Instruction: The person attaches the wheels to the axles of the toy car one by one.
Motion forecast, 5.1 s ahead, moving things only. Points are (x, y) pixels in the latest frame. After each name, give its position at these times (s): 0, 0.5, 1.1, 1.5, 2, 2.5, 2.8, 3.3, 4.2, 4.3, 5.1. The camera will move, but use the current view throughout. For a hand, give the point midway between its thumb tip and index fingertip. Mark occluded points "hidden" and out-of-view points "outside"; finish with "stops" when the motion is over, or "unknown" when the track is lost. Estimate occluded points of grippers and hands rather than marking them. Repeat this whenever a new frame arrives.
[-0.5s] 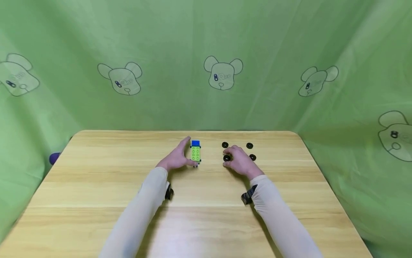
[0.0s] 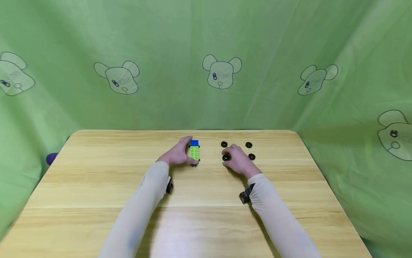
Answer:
green and blue toy car: (194, 152) (195, 152) (196, 151) (197, 152) (197, 153) (196, 157) (198, 159) (198, 161) stops
black toy wheel: (227, 157) (227, 157) (228, 157) (227, 156) (225, 157) (223, 159) (222, 159) (218, 160) (215, 163) (214, 163) (209, 167)
left hand: (205, 149) (205, 149) (206, 149) (208, 150) (208, 151) (209, 156) (209, 157) (208, 158) stops
right hand: (232, 157) (233, 157) (234, 157) (234, 155) (232, 156) (231, 158) (230, 159) (226, 160) (222, 162) (222, 163) (216, 168)

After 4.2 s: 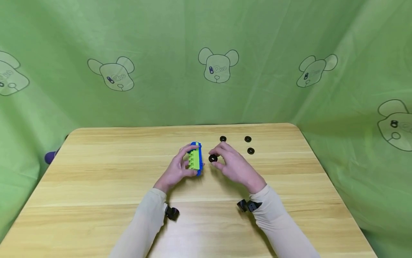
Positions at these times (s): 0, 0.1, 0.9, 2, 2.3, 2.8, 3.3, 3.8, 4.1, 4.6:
black toy wheel: (213, 158) (212, 159) (207, 163) (202, 165) stops
right hand: (220, 158) (220, 158) (214, 163) (210, 165) (209, 165) (212, 162) stops

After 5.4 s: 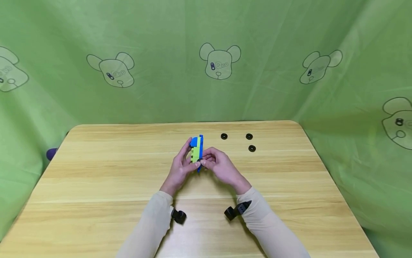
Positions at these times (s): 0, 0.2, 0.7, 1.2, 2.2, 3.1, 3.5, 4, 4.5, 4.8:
green and blue toy car: (197, 152) (197, 152) (196, 151) (196, 156) (194, 157) (195, 158) (195, 159) (195, 160) stops
black toy wheel: (201, 163) (200, 163) (199, 161) (200, 165) (199, 167) (199, 168) (199, 169) (200, 171) stops
right hand: (211, 159) (211, 158) (211, 157) (211, 159) (245, 150) (263, 146) (261, 147) (262, 147) (262, 146) (257, 146)

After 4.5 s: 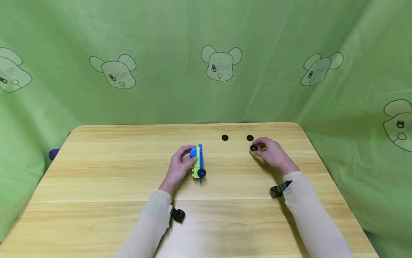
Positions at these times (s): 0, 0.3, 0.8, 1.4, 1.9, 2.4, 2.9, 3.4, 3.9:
black toy wheel: (254, 148) (249, 148) (241, 149) (231, 151) (223, 152) (213, 152) (207, 152) stops
right hand: (263, 148) (258, 147) (250, 149) (240, 152) (232, 152) (223, 153) (217, 153) stops

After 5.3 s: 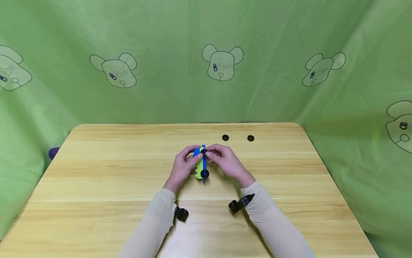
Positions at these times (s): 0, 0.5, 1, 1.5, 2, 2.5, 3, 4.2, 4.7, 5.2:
green and blue toy car: (201, 163) (200, 163) (201, 163) (201, 161) (196, 156) (193, 149) (192, 150) (196, 153) stops
black toy wheel: (205, 173) (204, 173) (205, 174) (205, 172) (203, 165) (201, 156) (201, 152) (207, 147) stops
black toy wheel: (204, 153) (203, 151) (204, 153) (205, 151) (198, 144) (191, 139) (186, 138) (189, 144) hidden hidden
left hand: (211, 150) (211, 149) (212, 149) (211, 152) (204, 148) (199, 144) (196, 145) (201, 149) (209, 155) (209, 155)

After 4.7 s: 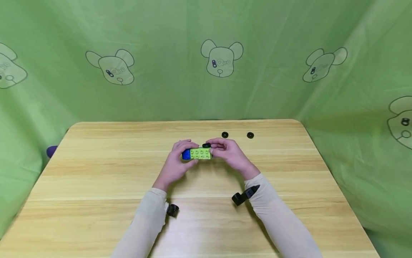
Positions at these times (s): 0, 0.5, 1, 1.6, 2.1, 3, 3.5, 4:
right hand: (218, 146) (218, 144) (219, 143) (218, 142) (218, 143) (234, 134) stops

